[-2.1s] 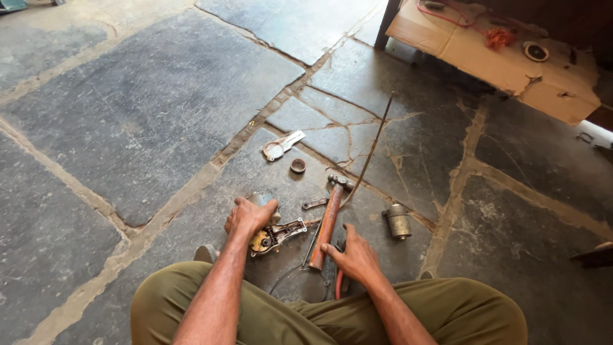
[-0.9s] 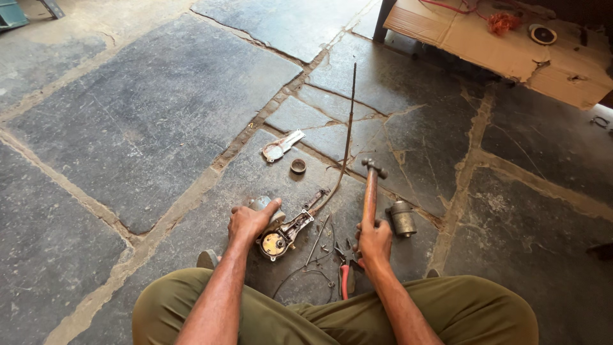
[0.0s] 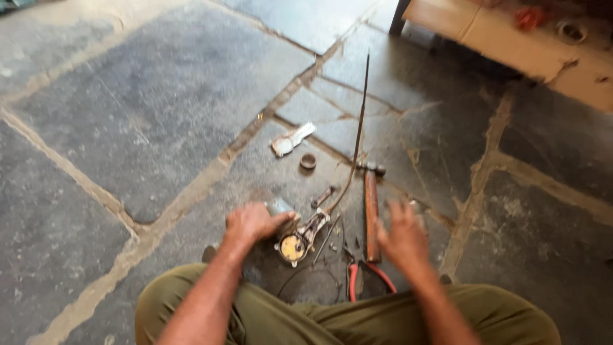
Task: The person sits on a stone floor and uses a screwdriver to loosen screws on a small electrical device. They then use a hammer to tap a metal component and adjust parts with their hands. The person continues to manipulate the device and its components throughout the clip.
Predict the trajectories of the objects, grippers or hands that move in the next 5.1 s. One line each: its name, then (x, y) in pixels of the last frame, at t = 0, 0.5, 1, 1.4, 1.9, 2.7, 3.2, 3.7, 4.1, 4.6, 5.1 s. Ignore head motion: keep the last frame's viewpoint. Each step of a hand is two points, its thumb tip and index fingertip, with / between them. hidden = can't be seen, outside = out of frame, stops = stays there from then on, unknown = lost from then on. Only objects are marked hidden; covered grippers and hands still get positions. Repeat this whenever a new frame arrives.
motor with open gearbox and long cable: (296, 238) (301, 246) (303, 251) (305, 250) (317, 250) (322, 252) (331, 253) (333, 253) (334, 253) (328, 251) (314, 247)
thin metal screwdriver: (326, 240) (326, 240) (344, 220) (359, 203) (347, 204) (342, 206) (358, 210) (355, 214) (351, 214) (355, 209) (336, 202)
left hand: (299, 210)/(266, 224) (271, 237)/(292, 197) (280, 239)/(294, 214) (286, 233)/(298, 214) (289, 266)/(306, 218) (309, 234)/(319, 211) (310, 245)/(317, 224) (314, 244)/(320, 223) (317, 250)/(347, 208) (356, 222)/(353, 216) (343, 206)/(333, 207)
right hand: (374, 221)/(386, 202) (353, 250)/(352, 246) (343, 275)/(331, 265) (368, 203)/(368, 196) (350, 203)/(353, 202) (348, 208)/(345, 207) (370, 189)/(363, 213) (363, 189)/(357, 209) (379, 191)/(365, 204) (352, 216)/(373, 214) (374, 277)/(382, 275)

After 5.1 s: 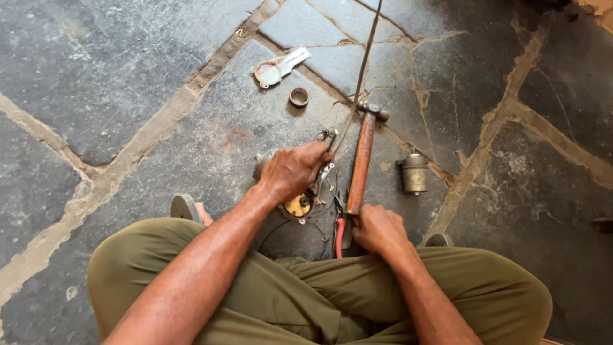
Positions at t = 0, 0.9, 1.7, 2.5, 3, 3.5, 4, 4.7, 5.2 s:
thin metal screwdriver: (329, 150) (333, 143) (333, 134) stops
red-handled pliers: (343, 223) (397, 161) (352, 163) (363, 206) stops
left hand: (335, 154)/(323, 154) (338, 135)/(327, 133) (332, 138)/(327, 134) (345, 170)/(343, 157) (335, 158)/(340, 148) (323, 145)/(334, 139) (329, 146)/(332, 141) (293, 105)/(293, 107) (298, 102)/(304, 108)
right hand: (358, 224)/(366, 222) (414, 171)/(398, 173) (372, 174)/(372, 188) (355, 169)/(353, 157) (375, 154)/(367, 153) (371, 163)/(366, 142) (348, 149)/(338, 159) (416, 64)/(437, 49) (269, 138)/(300, 70)

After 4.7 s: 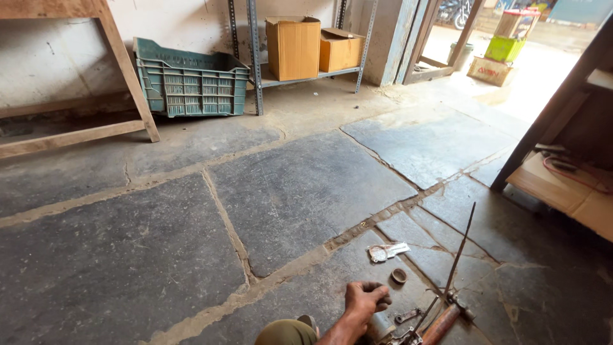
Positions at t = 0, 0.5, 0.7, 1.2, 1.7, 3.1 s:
thin metal screwdriver: (424, 316) (424, 316) (424, 316) (424, 316) (424, 316) (412, 326)
left hand: (394, 279)/(393, 280) (397, 278)/(400, 284) (423, 305)/(424, 310) outside (405, 318)/(402, 307) (413, 335)/(406, 332)
right hand: (494, 277)/(512, 272) (377, 293)/(409, 256) (418, 320)/(445, 286) outside outside outside

